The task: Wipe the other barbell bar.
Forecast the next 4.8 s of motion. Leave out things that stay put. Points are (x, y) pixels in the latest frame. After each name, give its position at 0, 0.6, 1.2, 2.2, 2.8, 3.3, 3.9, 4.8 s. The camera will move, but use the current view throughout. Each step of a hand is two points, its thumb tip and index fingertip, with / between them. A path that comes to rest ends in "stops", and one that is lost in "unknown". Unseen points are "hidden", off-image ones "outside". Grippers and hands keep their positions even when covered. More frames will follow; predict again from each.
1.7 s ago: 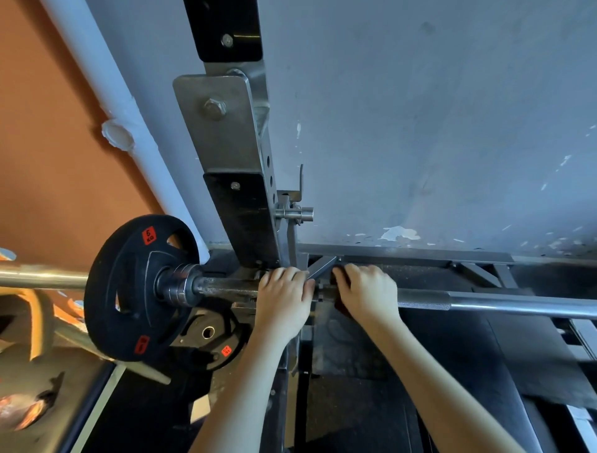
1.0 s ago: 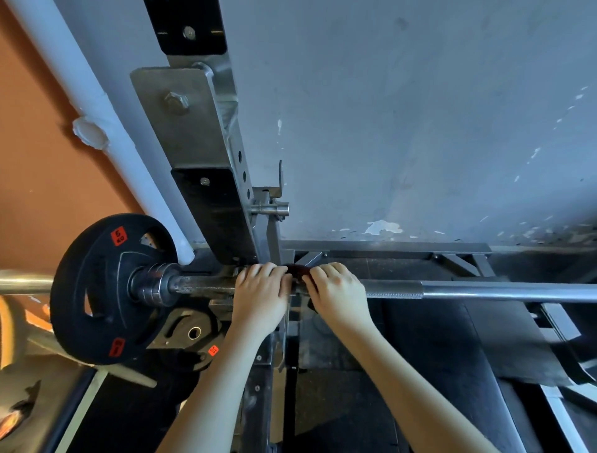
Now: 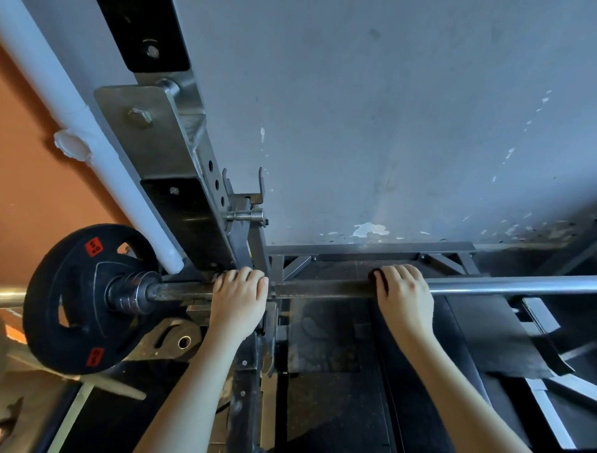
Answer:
brown cleaning cloth: (376, 277) (297, 281) (283, 284) (263, 285) (284, 285) (254, 288) (211, 292) (218, 294)
steel barbell with black weight plate: (298, 290) (298, 290) (298, 290) (298, 290) (298, 290) (298, 290) (298, 290) (179, 297)
left hand: (259, 281)/(257, 286) (260, 279)/(259, 284) (258, 282)/(254, 277) (240, 303)/(219, 276) (212, 302)/(189, 277) (201, 309)/(178, 287) (197, 312)/(179, 290) (153, 324)/(131, 289)
right hand: (385, 268)/(386, 278) (307, 267)/(307, 283) (287, 289)/(290, 281) (269, 289)/(270, 283) (292, 295)/(286, 285) (265, 308)/(259, 302) (201, 302)/(220, 279) (233, 302)/(222, 278)

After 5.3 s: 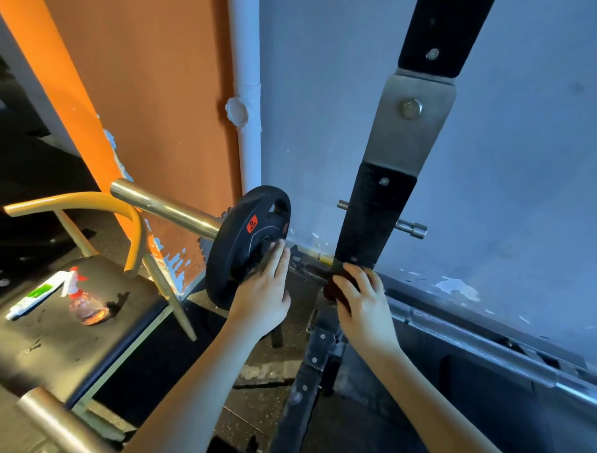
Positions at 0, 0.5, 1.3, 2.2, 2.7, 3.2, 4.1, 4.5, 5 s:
brown cleaning cloth: (336, 289) (309, 264) (360, 289) (367, 287) (338, 279) (307, 273) (279, 236) (277, 255) (272, 252)
steel barbell with black weight plate: (315, 271) (298, 254) (330, 263) (340, 270) (324, 268) (300, 263) (233, 243) (210, 237) (196, 247)
left hand: (289, 284)/(287, 241) (288, 273)/(294, 229) (288, 277)/(293, 226) (310, 274)/(287, 233) (306, 276)/(287, 236) (295, 282)/(282, 243) (240, 255)/(226, 215) stops
right hand: (344, 302)/(338, 279) (316, 281)/(310, 259) (366, 307)/(361, 285) (368, 306)/(367, 283) (340, 295)/(341, 266) (318, 296)/(311, 270) (277, 235)/(283, 221) (273, 275)/(273, 252) (273, 263)/(278, 241)

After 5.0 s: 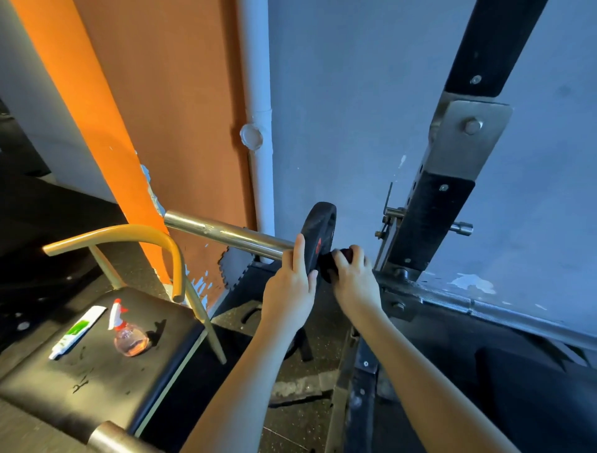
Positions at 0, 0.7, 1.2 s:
steel barbell with black weight plate: (317, 259) (318, 257) (308, 250)
right hand: (336, 272)/(337, 252) (334, 255)/(338, 238) (338, 281)/(346, 252)

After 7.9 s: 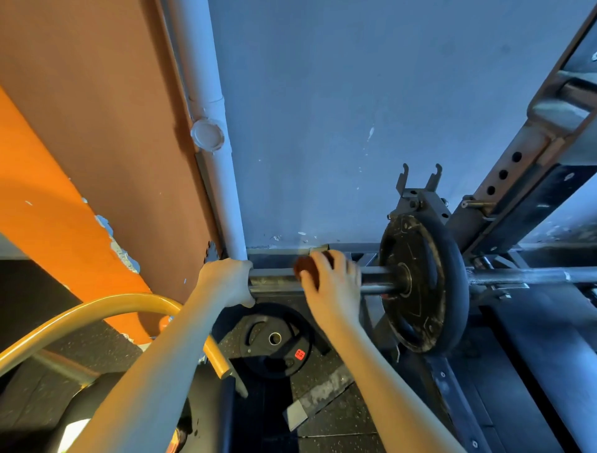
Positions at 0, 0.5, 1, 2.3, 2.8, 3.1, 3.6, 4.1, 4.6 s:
brown cleaning cloth: (308, 268) (299, 274) (299, 284) (288, 272) (298, 284) (290, 283) (278, 282) (282, 270) (251, 277)
steel barbell with black weight plate: hidden (378, 280) (380, 279) (375, 280) (378, 281) (376, 282) (370, 281) (368, 280) (362, 280)
right hand: (306, 273)/(314, 255) (299, 287)/(303, 262) (302, 296)/(304, 266) (289, 273)/(291, 255) (298, 294)/(297, 267) unknown

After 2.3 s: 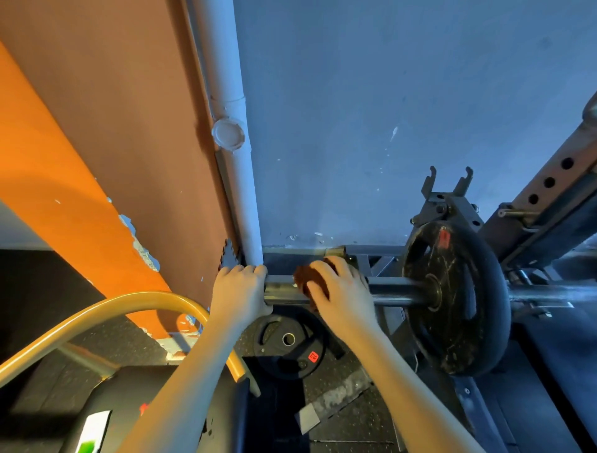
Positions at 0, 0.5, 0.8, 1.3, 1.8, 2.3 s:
brown cleaning cloth: (310, 280) (320, 293) (311, 291) (299, 289) (303, 277) (271, 283)
steel barbell with black weight plate: (401, 291) (404, 292) (399, 291) (395, 292) (393, 292) (388, 291)
left hand: (269, 308)/(261, 284) (265, 306)/(261, 278) (252, 294)/(248, 287) (257, 305)/(252, 283) (261, 302)/(254, 280) (264, 304)/(255, 278)
right hand: (311, 281)/(312, 262) (320, 304)/(319, 275) unknown

